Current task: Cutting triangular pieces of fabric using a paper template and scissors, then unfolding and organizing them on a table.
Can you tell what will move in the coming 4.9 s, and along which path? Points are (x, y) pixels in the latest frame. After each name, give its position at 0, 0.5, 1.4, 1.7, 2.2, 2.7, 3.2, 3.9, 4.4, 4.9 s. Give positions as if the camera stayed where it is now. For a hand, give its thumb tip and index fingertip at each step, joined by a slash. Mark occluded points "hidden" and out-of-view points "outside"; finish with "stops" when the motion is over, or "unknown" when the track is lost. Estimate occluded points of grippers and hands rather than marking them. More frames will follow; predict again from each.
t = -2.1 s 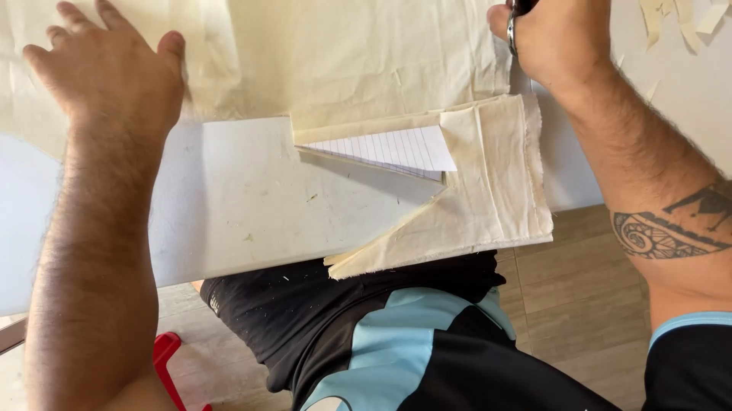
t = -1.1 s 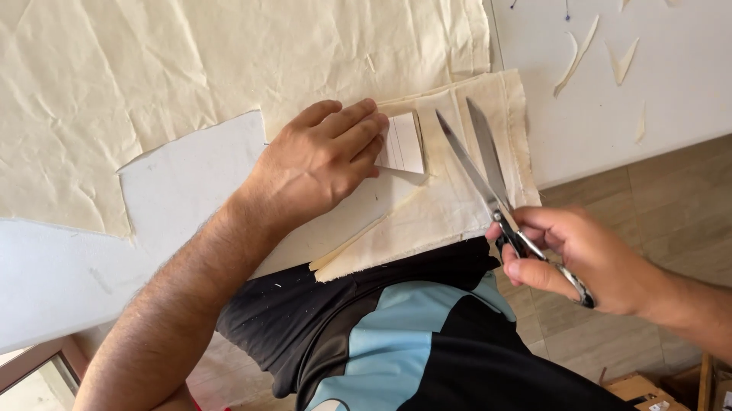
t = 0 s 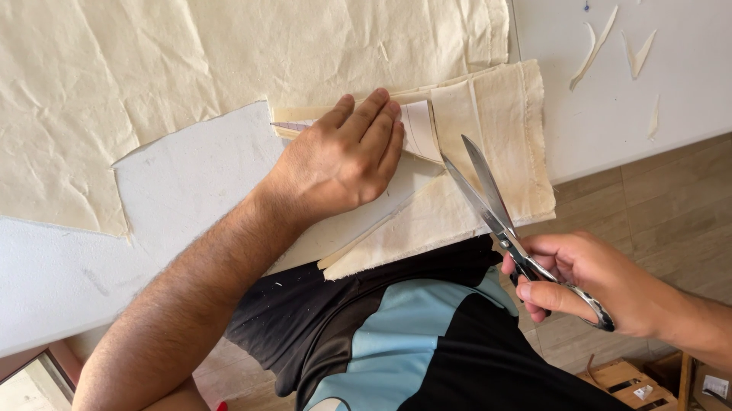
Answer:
metal scissors with black handles: (507, 237) (508, 242) (482, 204) (465, 172) (460, 168) (465, 175) (465, 169) (464, 167) (508, 172) (497, 124)
lined paper triangle template: (383, 129) (380, 129) (375, 126) (375, 127) (380, 144) (383, 147) (384, 145) (382, 145) (373, 148) (374, 151)
stack of cream fabric triangles: (383, 128) (380, 130) (378, 125) (376, 124) (372, 124) (371, 128) (371, 127) (369, 127) (363, 133) (364, 130)
left hand: (383, 131)/(398, 125) (389, 144)/(388, 122) (410, 129)/(417, 109) (408, 135)/(410, 109) (415, 153)/(424, 122) (415, 163)/(426, 126) (414, 164)/(427, 125) (413, 164)/(428, 124) (410, 156)/(417, 131) (402, 138)/(402, 139)
right hand: (516, 288)/(507, 284) (517, 293)/(507, 289) (485, 247)/(471, 246) (466, 216)/(462, 221) (446, 209)/(455, 215) (450, 214)/(459, 222) (451, 208)/(458, 217) (454, 208)/(458, 214) (522, 220)/(515, 215) (544, 151)/(547, 146)

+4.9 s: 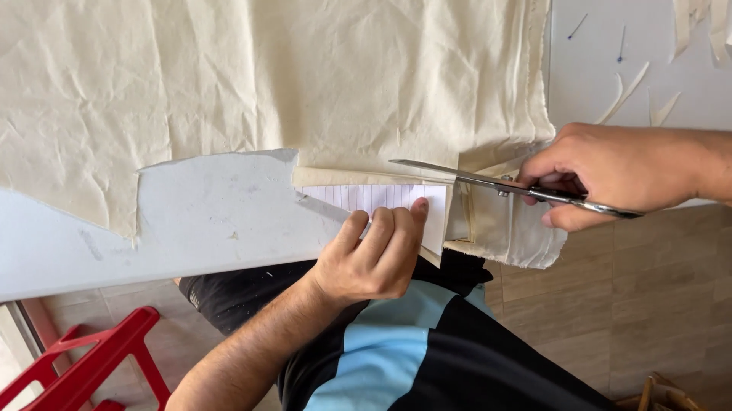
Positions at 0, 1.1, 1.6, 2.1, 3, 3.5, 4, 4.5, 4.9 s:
metal scissors with black handles: (506, 187) (520, 192) (502, 191) (473, 187) (428, 184) (410, 185) (397, 189) (391, 172) (382, 70)
lined paper triangle template: (389, 203) (386, 203) (385, 206) (385, 211) (375, 216) (370, 220) (377, 228) (380, 255) (317, 277)
stack of cream fabric triangles: (387, 196) (387, 198) (388, 201) (392, 204) (384, 209) (377, 215) (384, 222) (390, 248) (336, 267)
large cream fabric sheet: (297, 80) (297, 80) (297, 80) (297, 80) (297, 80) (297, 80) (297, 80) (270, 92) (268, 43)
left hand: (418, 200)/(418, 202) (426, 197)/(409, 209) (427, 203)/(409, 215) (431, 210)/(405, 227) (423, 209)/(403, 225) (418, 214)/(402, 227) (422, 231)/(401, 241) (418, 261)/(399, 273) (352, 289)/(348, 293)
right hand: (544, 224)/(547, 219) (562, 222)/(578, 224) (544, 217)/(566, 215) (522, 214)/(540, 210) (480, 204)/(494, 195) (466, 214)/(453, 198) (446, 205)/(450, 198) (441, 187)/(445, 177) (429, 94)/(433, 88)

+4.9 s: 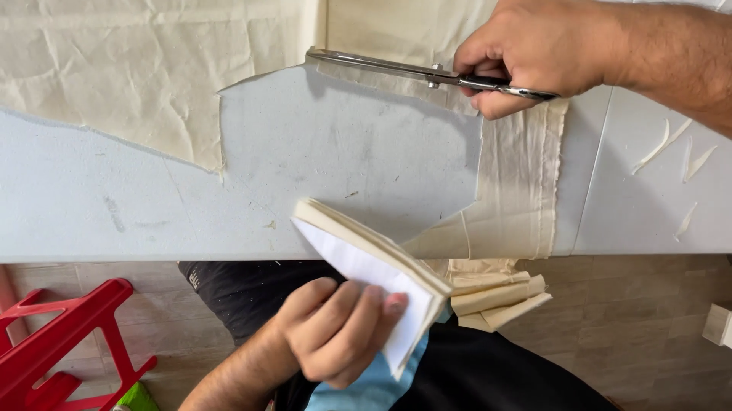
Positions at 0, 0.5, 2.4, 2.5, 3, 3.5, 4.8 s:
metal scissors with black handles: (436, 75) (421, 64) hidden hidden (696, 55) stops
lined paper triangle template: (377, 280) (318, 129) stops
stack of cream fabric triangles: (382, 269) (259, 109) stops
large cream fabric sheet: (320, 29) (323, 28) (477, 98) (476, 96) (483, 87) (466, 131) (520, 133)
left hand: (393, 293)/(392, 297) (479, 342)/(502, 301) (412, 119)/(437, 67) (392, 119)/(421, 86) (425, 97)/(460, 40) (426, 38)/(454, 27) unknown

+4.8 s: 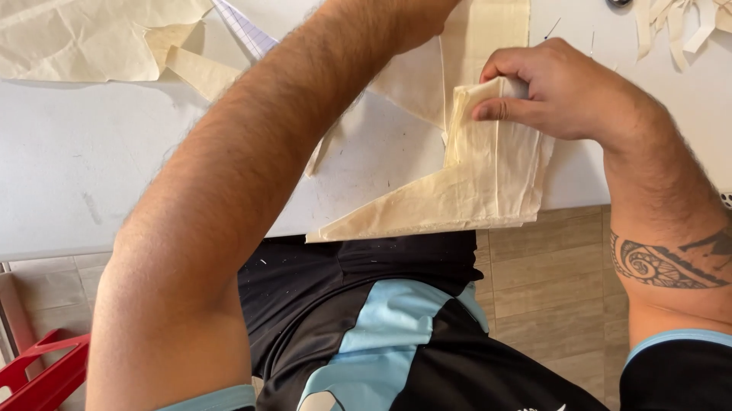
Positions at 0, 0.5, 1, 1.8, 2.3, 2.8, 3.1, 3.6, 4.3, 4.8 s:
lined paper triangle template: (258, 41) (258, 41) (258, 41) (258, 41) (315, 83) (234, 197) (246, 188) (266, 178) (266, 167) (267, 168)
stack of cream fabric triangles: (217, 80) (217, 80) (217, 80) (217, 80) (294, 155) (282, 182) (282, 182) (290, 171) (291, 162) (290, 164)
large cream fabric sheet: (469, 91) (484, 81) (457, 62) stops
right hand: (473, 115)/(491, 96) (480, 112)/(499, 83) (456, 191)/(451, 93) (293, 164)/(270, 93) (380, 86)/(377, 79) (299, 141)/(309, 147) (309, 137)/(318, 145) (317, 165)/(337, 163) (328, 175)/(366, 170) (318, 164)/(309, 133)

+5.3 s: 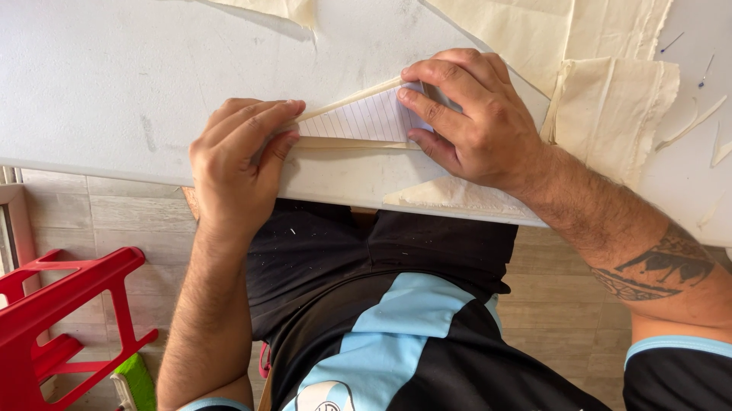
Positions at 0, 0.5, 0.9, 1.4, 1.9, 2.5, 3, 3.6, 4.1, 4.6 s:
lined paper triangle template: (375, 116) (370, 115) (366, 115) (370, 119) (397, 125) (408, 140) (411, 149) (419, 168) (427, 193) (393, 132)
stack of cream fabric triangles: (375, 121) (371, 122) (368, 122) (371, 125) (394, 130) (404, 133) (407, 144) (412, 157) (425, 177) (403, 127)
left hand: (296, 122)/(298, 106) (291, 119)/(297, 119) (286, 137)/(282, 117) (296, 111)/(296, 101) (344, 126)/(337, 122) (367, 137)/(360, 145) (354, 146)/(354, 161) (405, 178)/(388, 133) (417, 164)/(409, 165) (365, 115)/(369, 118)
right hand: (403, 125)/(404, 95) (397, 138)/(405, 95) (398, 135)/(406, 94) (396, 134)/(402, 107) (410, 132)/(416, 86) (422, 121)/(421, 99) (411, 135)/(430, 105) (429, 151)/(430, 131) (416, 156)/(421, 138) (431, 130)/(427, 83)

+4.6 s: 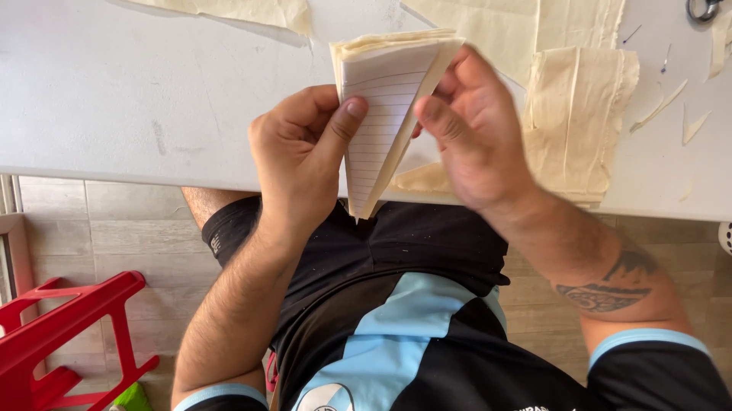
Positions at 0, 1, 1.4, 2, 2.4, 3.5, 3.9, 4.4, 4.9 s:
lined paper triangle template: (383, 108) (307, 75) (312, 76) (310, 76) (309, 80) (308, 87) (309, 82) (316, 73) (323, 69)
stack of cream fabric triangles: (392, 108) (321, 74) (325, 75) (323, 75) (322, 79) (320, 87) (321, 81) (329, 73) (336, 68)
left hand: (358, 101)/(361, 105) (268, 69)/(291, 90) (275, 76)/(295, 87) (276, 75)/(293, 99) (277, 79)/(292, 109) (270, 83)/(291, 102) (274, 82)/(295, 109) (298, 87)/(297, 73) (327, 87)/(211, 47)
right hand: (416, 107)/(411, 71) (346, 187)/(364, 144) (367, 172)/(363, 166) (385, 172)/(363, 170) (370, 178)/(364, 174) (352, 198)/(363, 162) (376, 171)/(364, 176) (381, 163)/(371, 174) (384, 159)/(376, 173)

